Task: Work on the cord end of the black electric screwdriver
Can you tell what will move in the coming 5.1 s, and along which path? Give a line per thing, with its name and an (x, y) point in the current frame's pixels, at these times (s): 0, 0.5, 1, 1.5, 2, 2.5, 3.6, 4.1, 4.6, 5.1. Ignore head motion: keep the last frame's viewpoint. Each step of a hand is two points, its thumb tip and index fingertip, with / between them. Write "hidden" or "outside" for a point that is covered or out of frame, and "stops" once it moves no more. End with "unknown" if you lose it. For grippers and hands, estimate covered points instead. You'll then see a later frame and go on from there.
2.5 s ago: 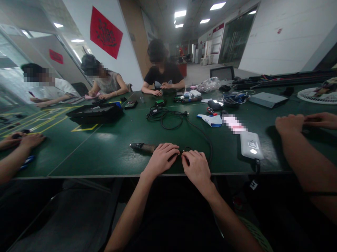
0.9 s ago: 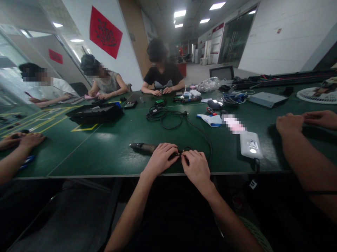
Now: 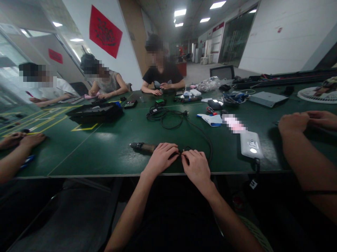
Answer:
black corded electric screwdriver: (152, 148) (152, 148) (152, 148) (152, 148) (152, 149) (152, 148) (68, 163) (78, 158) (107, 150) (140, 150)
left hand: (177, 155)/(178, 153) (176, 156)/(180, 153) (178, 155)/(179, 152) (177, 155)/(180, 152) (178, 155)/(180, 152) (179, 153)/(180, 153) (99, 148)/(99, 148) (117, 148)/(119, 149) (140, 147)/(142, 149) (179, 157)/(184, 157)

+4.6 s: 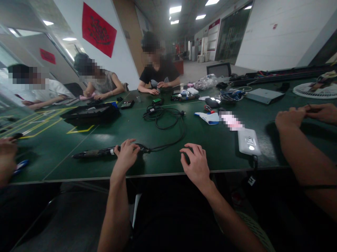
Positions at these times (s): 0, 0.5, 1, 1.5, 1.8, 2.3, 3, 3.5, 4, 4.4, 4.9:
black corded electric screwdriver: (104, 152) (137, 151) (141, 151) (138, 150) (137, 151) (136, 151) (145, 149) (151, 149) stops
left hand: (138, 148)/(140, 150) (177, 156)/(183, 156) (171, 155)/(172, 157) (161, 158)/(162, 160) (159, 157)/(160, 160) (156, 156)/(156, 157) (170, 154)/(172, 151) (177, 154)/(180, 151) (179, 154)/(183, 150) stops
right hand: (184, 154)/(181, 152) (184, 155)/(181, 152) (177, 160)/(177, 160) (176, 162)/(175, 162) (175, 163)/(174, 162) (163, 161)/(165, 162) (179, 155)/(179, 157) (184, 154)/(184, 156) stops

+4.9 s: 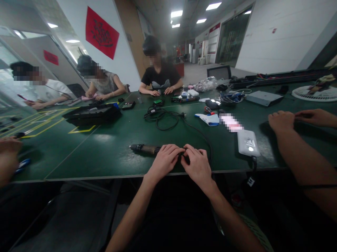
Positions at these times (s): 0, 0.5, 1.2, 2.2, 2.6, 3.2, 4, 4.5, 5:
black corded electric screwdriver: (153, 150) (153, 151) (152, 150) (150, 151) (150, 151) (151, 151) (151, 151) (149, 150) (146, 151)
left hand: (179, 155)/(185, 150) (178, 155)/(185, 149) (178, 155)/(186, 146) (177, 155)/(184, 146) (177, 155)/(184, 145) (177, 155)/(185, 146) (178, 156)/(184, 146) (177, 156)/(178, 153) (175, 157)/(177, 154)

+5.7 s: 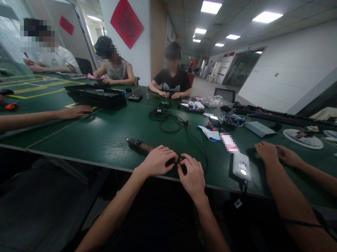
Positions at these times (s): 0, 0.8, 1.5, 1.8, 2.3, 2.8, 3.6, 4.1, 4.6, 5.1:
left hand: (174, 163)/(176, 160) (175, 162)/(174, 159) (175, 162)/(174, 159) (173, 162)/(176, 160) (174, 162)/(176, 160) (175, 163)/(175, 159) (176, 162)/(176, 160) (176, 163)/(174, 160) (174, 163)/(180, 158) (173, 162)/(184, 156)

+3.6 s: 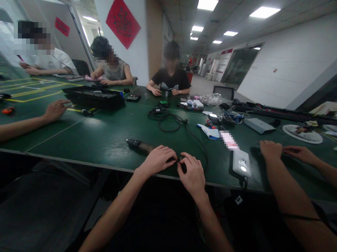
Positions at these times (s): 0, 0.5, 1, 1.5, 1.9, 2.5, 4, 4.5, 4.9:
black corded electric screwdriver: (148, 149) (148, 149) (148, 149) (148, 149) (148, 149) (147, 149) (143, 155) stops
left hand: (176, 161)/(176, 158) (176, 162)/(174, 159) (174, 162)/(179, 157) (173, 161)/(183, 154) (174, 157)/(178, 153) (174, 159)/(174, 158) stops
right hand: (181, 163)/(180, 164) (181, 163)/(180, 164) (180, 163)/(180, 164) (181, 163)/(180, 163) (181, 160)/(180, 160) (182, 162)/(180, 163) (189, 174)/(188, 167) (193, 171)/(193, 163) (193, 175)/(190, 174)

